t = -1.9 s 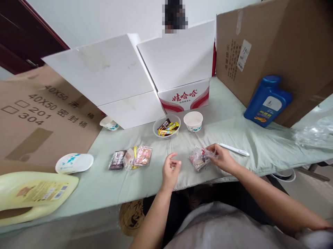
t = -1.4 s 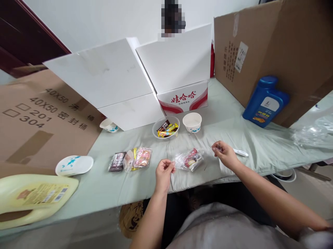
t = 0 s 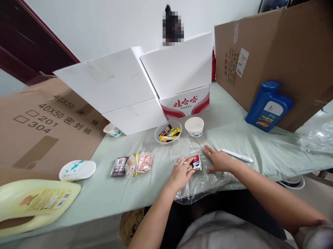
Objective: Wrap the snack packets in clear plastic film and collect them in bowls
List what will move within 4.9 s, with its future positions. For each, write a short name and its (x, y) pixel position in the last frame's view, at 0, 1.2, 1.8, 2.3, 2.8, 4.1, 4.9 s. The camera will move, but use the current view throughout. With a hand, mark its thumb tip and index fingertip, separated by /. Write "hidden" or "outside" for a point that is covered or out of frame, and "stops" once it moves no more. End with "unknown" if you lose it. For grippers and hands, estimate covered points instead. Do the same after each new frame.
clear plastic film sheet: (200, 178) (193, 174) (192, 174) (189, 172) (187, 168) (189, 168) (195, 171)
dark red and white snack packet: (195, 163) (168, 131) stops
left hand: (193, 170)/(194, 158) (183, 172)/(183, 159) (170, 208)/(175, 187) (166, 179)/(168, 179) (163, 165)/(162, 165) (175, 190)/(174, 174) (169, 170)/(169, 170)
right hand: (208, 171)/(201, 151) (208, 188)/(199, 163) (232, 200)/(216, 187) (215, 172)/(212, 171) (208, 159)/(208, 150) (208, 190)/(201, 165) (219, 165)/(218, 163)

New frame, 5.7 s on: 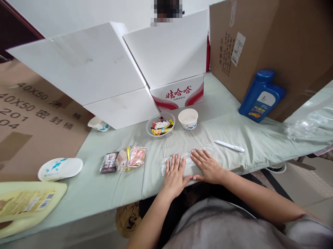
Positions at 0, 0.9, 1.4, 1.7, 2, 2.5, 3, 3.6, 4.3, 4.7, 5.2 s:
clear plastic film sheet: (188, 160) (200, 168) (196, 155) (195, 155) (195, 156) (192, 155) (195, 154) (191, 151) (193, 150) (190, 148) (186, 108)
left hand: (190, 174)/(185, 158) (199, 187)/(204, 180) (196, 182)/(195, 164) (196, 182)/(198, 166) (189, 168)/(190, 159) (191, 155)/(192, 154) (192, 157)/(196, 152) (186, 155)/(189, 142) (192, 154)/(193, 155) (190, 154)/(192, 154) (183, 151)/(185, 150)
right hand: (193, 178)/(190, 156) (212, 185)/(208, 190) (191, 144)/(190, 145) (189, 144)/(190, 142) (189, 144)/(190, 142) (197, 137)/(198, 135) (204, 174)/(198, 169) (194, 148)/(192, 148) (192, 144)/(193, 145) (195, 151)/(193, 150) (190, 114)/(188, 114)

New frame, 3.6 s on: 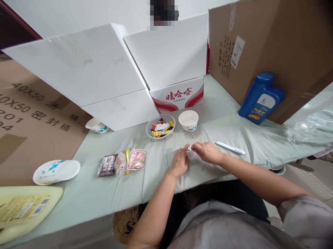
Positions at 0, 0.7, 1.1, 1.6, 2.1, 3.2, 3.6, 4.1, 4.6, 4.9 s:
clear plastic film sheet: (191, 154) (193, 152) (190, 150) (186, 110) hidden hidden hidden hidden hidden hidden
pink snack packet: (136, 159) (136, 159) (136, 159) (136, 159) (136, 159) (182, 160) (179, 160) (184, 160) (183, 162) (181, 162)
white utility knife: (230, 148) (230, 148) (230, 148) (230, 148) hidden (219, 148) (192, 160) (225, 152) stops
left hand: (187, 157)/(190, 144) (193, 157)/(194, 157) (190, 156)/(193, 156) (183, 153)/(185, 152) (184, 153)/(185, 153) (185, 168)/(183, 160) (173, 164)/(171, 159) (180, 165)/(180, 163) (173, 161)/(174, 161) (154, 167)/(148, 168)
right hand: (194, 150)/(193, 150) (192, 146)/(193, 146) (196, 153)/(193, 152) (190, 116)/(188, 116) (200, 132)/(200, 131) (220, 150)/(217, 145) (198, 160)/(195, 156) (192, 164)/(187, 152) (204, 152)/(202, 153) (211, 149)/(208, 147)

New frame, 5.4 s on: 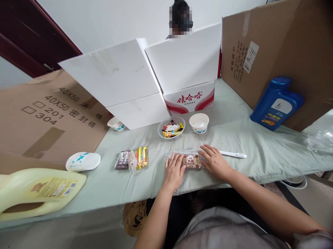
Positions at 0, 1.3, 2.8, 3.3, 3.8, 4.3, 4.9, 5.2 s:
pink snack packet: (192, 161) (192, 161) (177, 129) (171, 129) stops
clear plastic film sheet: (189, 160) (190, 160) (180, 173) (184, 175) (187, 169) (189, 171) (187, 171) (194, 169)
left hand: (183, 164)/(184, 156) (170, 178)/(168, 179) (177, 133)/(176, 127) (182, 165)/(183, 161) (171, 206)/(173, 191) (165, 176)/(164, 176) (165, 167)/(163, 162) (191, 179)/(192, 164)
right hand: (202, 158)/(199, 151) (207, 156)/(205, 157) (203, 156)/(201, 154) (203, 156)/(201, 153) (209, 180)/(201, 160) (217, 172)/(218, 172) (210, 161)/(207, 151) (217, 158)/(214, 151)

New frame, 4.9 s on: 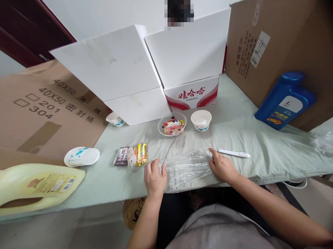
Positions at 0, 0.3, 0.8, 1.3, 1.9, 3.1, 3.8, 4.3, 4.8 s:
clear plastic film sheet: (187, 169) (194, 167) (188, 169) (193, 172) (191, 165) (207, 178) (194, 160) (192, 160) (192, 158)
left hand: (165, 164)/(163, 159) (192, 177)/(193, 162) (181, 180)/(179, 162) (166, 188)/(170, 186) (165, 165)/(162, 160) (204, 188)/(210, 175) (204, 187)/(206, 173) (191, 163)/(193, 160) (189, 159)/(192, 156)
right hand: (211, 160)/(209, 150) (218, 157)/(216, 150) (199, 177)/(197, 155) (223, 180)/(217, 179) (215, 157)/(215, 153) (226, 199)/(219, 202) (191, 150)/(189, 147) (189, 151)/(189, 151) (195, 174)/(192, 156)

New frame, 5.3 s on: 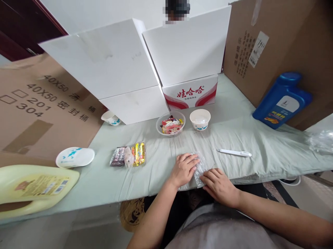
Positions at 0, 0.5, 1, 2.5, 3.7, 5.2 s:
clear plastic film sheet: (197, 169) (196, 163) (192, 162) (200, 119) (201, 122) (201, 122)
white utility knife: (234, 153) (234, 153) (234, 153) (234, 153) (219, 156) (229, 151)
film-wrapped pale snack: (129, 156) (129, 156) (129, 156) (129, 156) (128, 162) (191, 159)
left hand: (195, 167)/(200, 160) (196, 168)/(199, 155) (187, 164)/(192, 152) (181, 159)/(183, 156) (126, 162)/(127, 158) (185, 160)/(185, 153)
right hand: (204, 185)/(199, 177) (201, 174)/(196, 174) (191, 155)/(193, 155) (201, 129)/(199, 128) (224, 157)/(219, 154) (202, 149)/(201, 150)

